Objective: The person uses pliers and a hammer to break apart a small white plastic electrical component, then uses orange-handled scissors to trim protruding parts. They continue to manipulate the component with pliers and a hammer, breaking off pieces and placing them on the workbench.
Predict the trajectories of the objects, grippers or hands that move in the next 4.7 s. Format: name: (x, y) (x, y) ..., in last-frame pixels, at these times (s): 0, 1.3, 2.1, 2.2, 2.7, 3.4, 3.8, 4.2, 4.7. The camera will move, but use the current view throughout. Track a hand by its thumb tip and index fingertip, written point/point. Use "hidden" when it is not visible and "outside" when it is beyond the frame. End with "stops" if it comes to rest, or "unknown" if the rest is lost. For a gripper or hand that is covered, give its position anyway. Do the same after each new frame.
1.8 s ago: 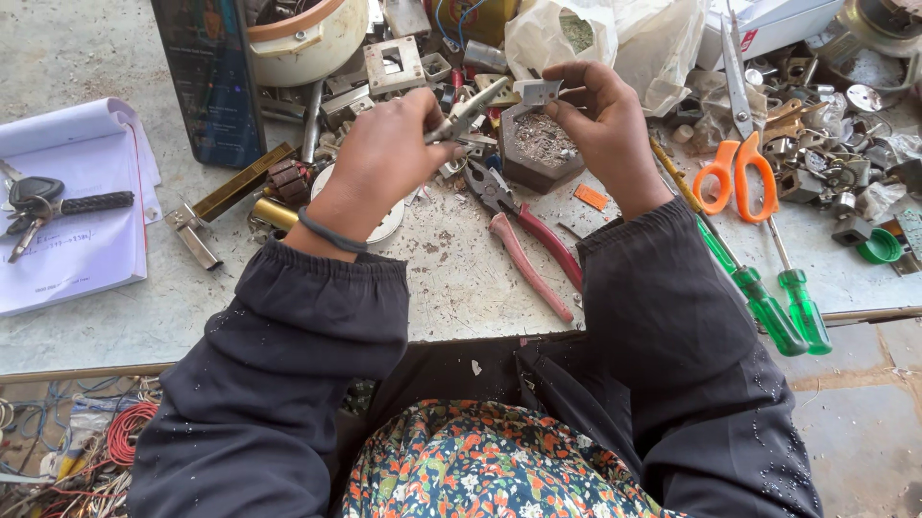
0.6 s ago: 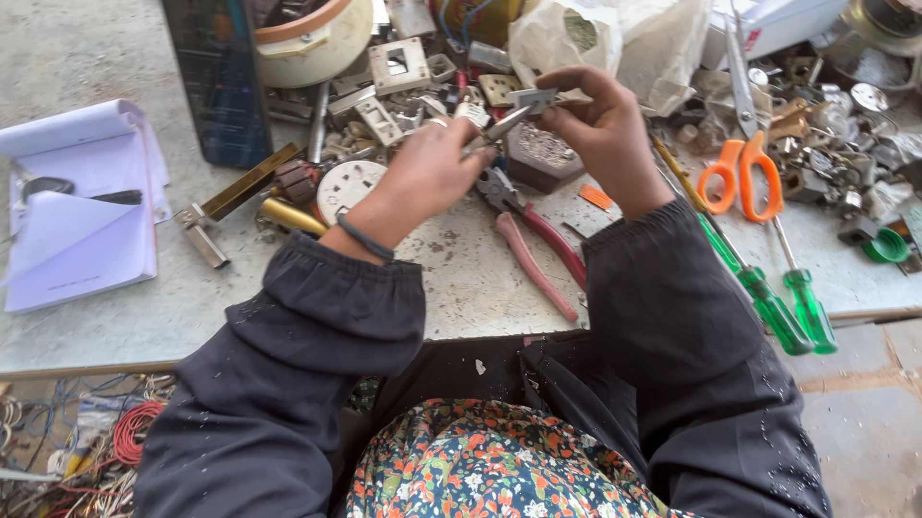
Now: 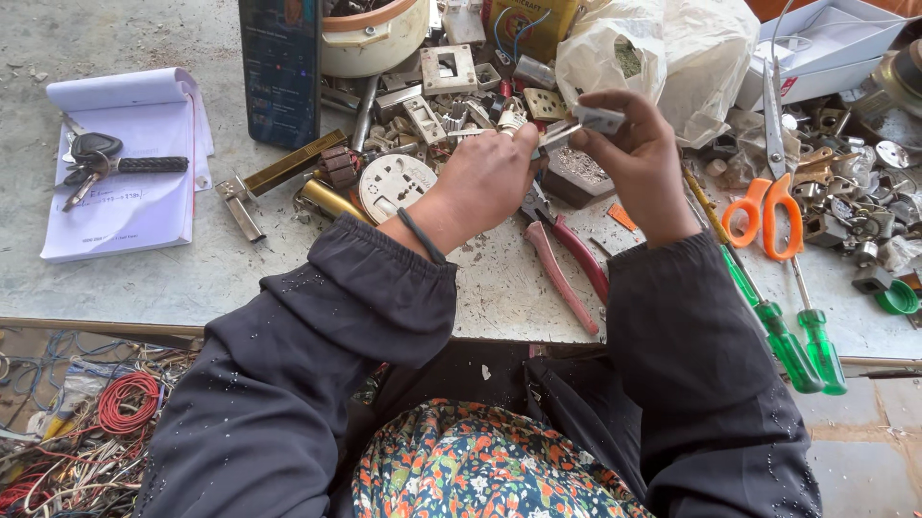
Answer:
metal needle-nose pliers: (550, 140) (550, 130) (561, 137) (565, 137) (565, 143) (549, 100) (521, 58) (522, 70) (551, 121)
small white plastic electrical component: (598, 119) (577, 122) (568, 122) (572, 121) (569, 130) (565, 123) (565, 123) (595, 112) (610, 87)
dark-handled hammer: hidden (715, 208) (697, 127) (702, 127) (647, 136) (692, 192) (716, 216) stops
left hand: (535, 159)/(523, 145) (541, 133)/(508, 140) (536, 142)/(529, 144) (540, 142)/(530, 144) (549, 142)/(529, 165) (537, 124)/(533, 114) (507, 76)/(507, 64) (505, 92)/(501, 84) (519, 132)/(520, 123)
right hand: (583, 134)/(592, 98) (670, 177)/(682, 147) (679, 129)/(677, 116) (696, 129)/(696, 111) (645, 137)/(644, 112) (671, 163)/(681, 133) (587, 124)/(562, 109) (593, 122)/(600, 111) (606, 108)/(622, 72)

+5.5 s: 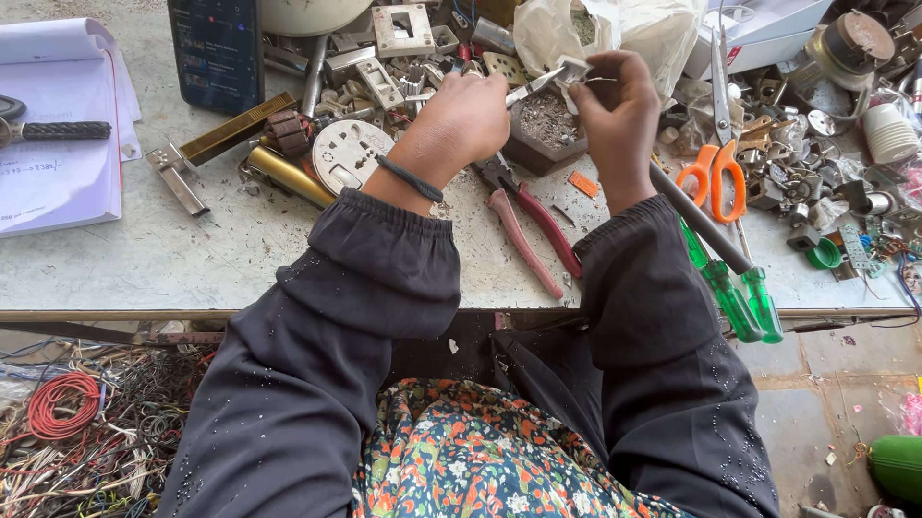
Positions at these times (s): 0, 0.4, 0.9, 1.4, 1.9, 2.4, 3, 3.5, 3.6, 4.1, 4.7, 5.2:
metal needle-nose pliers: (521, 94) (533, 91) (533, 90) (542, 89) (556, 82) (570, 84) (575, 79) (501, 74) (491, 82) (501, 116) (518, 114) (520, 107)
small white plastic electrical component: (572, 70) (589, 58) (579, 57) (582, 57) (590, 46) (614, 37) (632, 29) (537, 56) (524, 61) (529, 99) (535, 103) (534, 86)
dark-handled hammer: (677, 199) (677, 199) (677, 199) (677, 199) (677, 199) (677, 199) (677, 199) (677, 199) (677, 199) (682, 183) (614, 142) (603, 140)
left hand: (497, 115)/(492, 102) (502, 112)/(509, 100) (500, 116)/(507, 103) (506, 117)/(513, 102) (520, 116)/(528, 94) (540, 120)/(550, 78) (564, 111)/(567, 69) (495, 83)/(472, 106) (485, 89)/(454, 122) (500, 116)/(471, 142) (505, 136)/(503, 141) (508, 143)/(506, 145)
right hand: (574, 84)/(590, 64) (585, 75)/(612, 51) (577, 76)/(598, 49) (584, 76)/(598, 40) (585, 69)/(605, 35) (604, 58)/(633, 26) (624, 57)/(653, 22) (649, 95)/(658, 78) (639, 131)/(646, 120) (643, 138)/(656, 109) (607, 137)/(603, 122) (601, 144)/(595, 121)

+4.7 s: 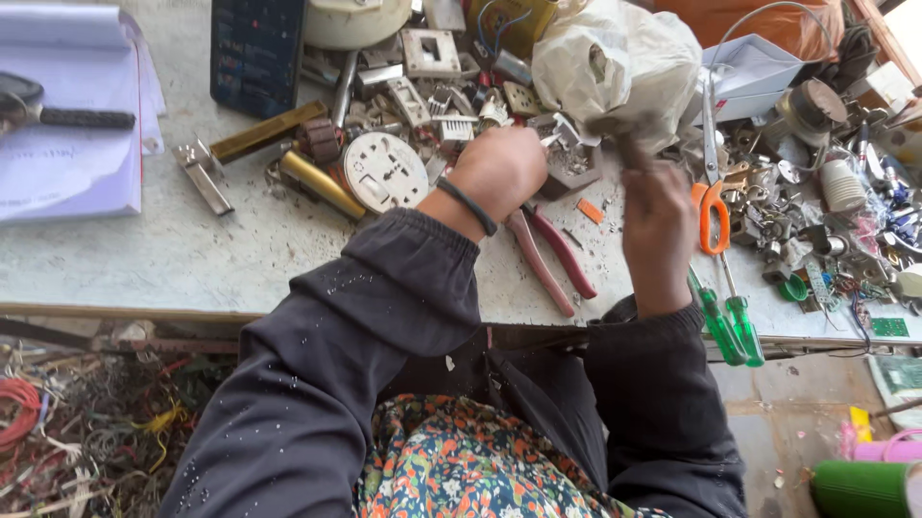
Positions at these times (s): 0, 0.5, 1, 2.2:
metal needle-nose pliers: (547, 141) (549, 135) (548, 136) (434, 163)
dark-handled hammer: (644, 180) (630, 176) (673, 171) (715, 263)
left hand: (529, 159)/(525, 164) (531, 167)/(528, 168) (530, 164)/(525, 168) (561, 136)/(558, 110)
right hand: (631, 172)/(629, 158) (622, 177)/(619, 155) (653, 161)/(666, 140) (590, 120)/(596, 112)

